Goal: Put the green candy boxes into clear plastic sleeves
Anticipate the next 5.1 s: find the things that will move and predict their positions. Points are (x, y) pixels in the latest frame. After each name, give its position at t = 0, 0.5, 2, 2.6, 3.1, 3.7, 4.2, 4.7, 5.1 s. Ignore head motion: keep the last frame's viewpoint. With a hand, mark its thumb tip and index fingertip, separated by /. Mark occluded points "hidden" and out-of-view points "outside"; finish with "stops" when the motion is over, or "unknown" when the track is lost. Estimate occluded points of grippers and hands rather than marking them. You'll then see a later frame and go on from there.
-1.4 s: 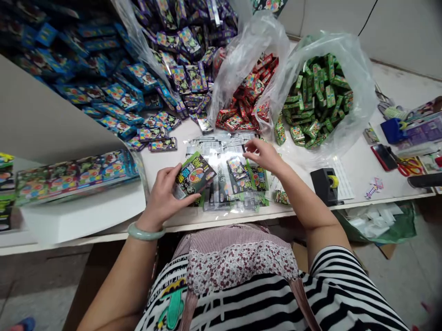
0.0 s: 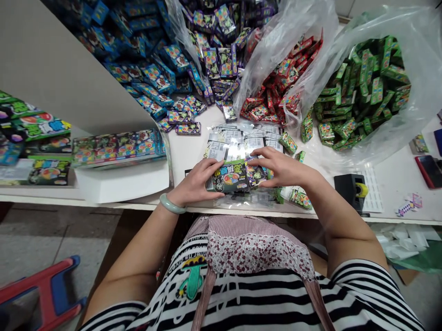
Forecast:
clear sleeve with black-green printed card: (230, 176) (229, 168) (221, 161) (233, 172) (238, 186) (236, 191) (233, 195) (230, 198) (231, 203)
purple candy box: (254, 172) (244, 162) hidden hidden hidden hidden hidden hidden hidden
blue candy box: hidden hidden (254, 140) (254, 163) (239, 163) hidden hidden hidden hidden
left hand: (223, 193)/(225, 161) (226, 188)/(222, 155) (223, 178)/(209, 146) (230, 190)/(225, 158) (230, 182)/(221, 156) (223, 171)/(222, 168) (229, 173)/(225, 172) (226, 180)/(221, 183) (222, 187)/(225, 186)
right hand: (260, 182)/(246, 167) (249, 170)/(241, 157) (262, 153)/(265, 128) (259, 173)/(254, 155) (252, 172)/(249, 152) (249, 172)/(248, 168) (236, 175)/(243, 173) (238, 179)/(242, 183) (240, 193)/(239, 188)

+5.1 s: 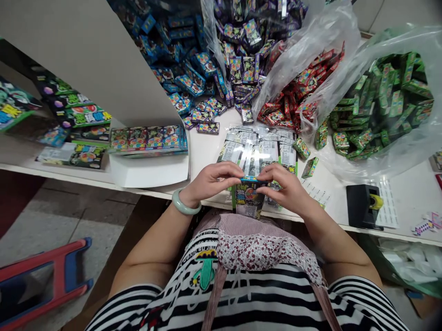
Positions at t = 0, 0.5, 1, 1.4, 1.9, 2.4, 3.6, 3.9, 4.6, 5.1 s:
clear sleeve with black-green printed card: (248, 197) (250, 196) (255, 189) (252, 185) (253, 185) (257, 189) (219, 172) (138, 134) (144, 133) (144, 133)
left hand: (241, 181)/(243, 180) (244, 182)/(246, 174) (248, 174)/(247, 169) (247, 172)/(244, 164) (246, 171)/(245, 164) (253, 172)/(251, 170) (209, 178)/(208, 166) (144, 144)/(146, 128) (231, 177)/(221, 156) (223, 161)/(216, 150)
right hand: (257, 189)/(256, 184) (262, 181)/(261, 184) (274, 179)/(268, 173) (330, 194)/(329, 192) (333, 205)/(333, 205) (263, 167)/(266, 168) (259, 161)/(259, 162) (262, 165)/(264, 163) (233, 159)/(233, 143) (226, 153)/(227, 142)

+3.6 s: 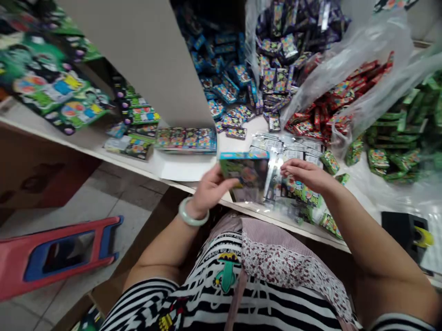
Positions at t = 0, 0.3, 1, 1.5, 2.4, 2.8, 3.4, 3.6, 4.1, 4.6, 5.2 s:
clear sleeve with black-green printed card: (244, 177) (178, 134) (186, 134) stops
clear sleeve with black-green printed card: hidden (246, 169) (251, 164) (250, 173) (264, 158) (262, 168) (275, 193) (275, 198) (277, 200) (276, 200) (272, 201)
left hand: (235, 181)/(235, 170) (182, 143)/(186, 129) (251, 182)/(244, 160) (246, 166)/(240, 154) (249, 161)/(258, 148) (257, 169)/(254, 157) (268, 182)/(269, 161) (267, 175)/(268, 177) (275, 177)/(273, 176) (277, 180)/(275, 177) (274, 180)/(271, 182)
right hand: (284, 170)/(283, 171) (286, 174)/(287, 173) (255, 165)/(257, 149) (249, 158)/(251, 148) (265, 152)/(262, 154) (269, 171)/(271, 171) (289, 181)/(295, 166) (291, 183)/(290, 181) (288, 187)/(297, 189) (287, 184)/(289, 184) (285, 191)/(282, 186)

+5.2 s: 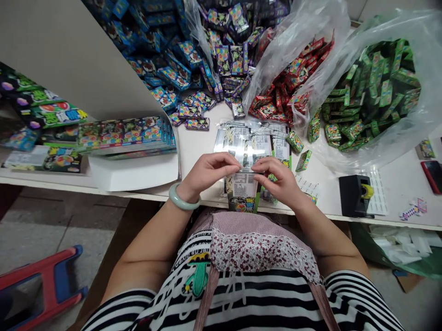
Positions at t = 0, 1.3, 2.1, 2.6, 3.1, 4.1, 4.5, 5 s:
clear sleeve with black-green printed card: (243, 191) (247, 185) (254, 190) (248, 188) (248, 188) (222, 158) stops
green candy box: (304, 161) (304, 161) (304, 161) (304, 161) (304, 161) (289, 154) (267, 157) (266, 157)
left hand: (241, 169)/(240, 172) (240, 168)/(238, 162) (249, 168)/(247, 168) (250, 167)/(246, 168) (247, 169)/(247, 163) (206, 160)/(197, 147) (225, 177)/(230, 149) (225, 176)/(229, 148)
right hand: (255, 178)/(252, 174) (319, 183)/(317, 180) (270, 172)/(273, 174) (249, 164)/(252, 165) (250, 161)/(250, 161) (291, 156)/(289, 145) (272, 153)/(263, 149) (266, 161)/(270, 144)

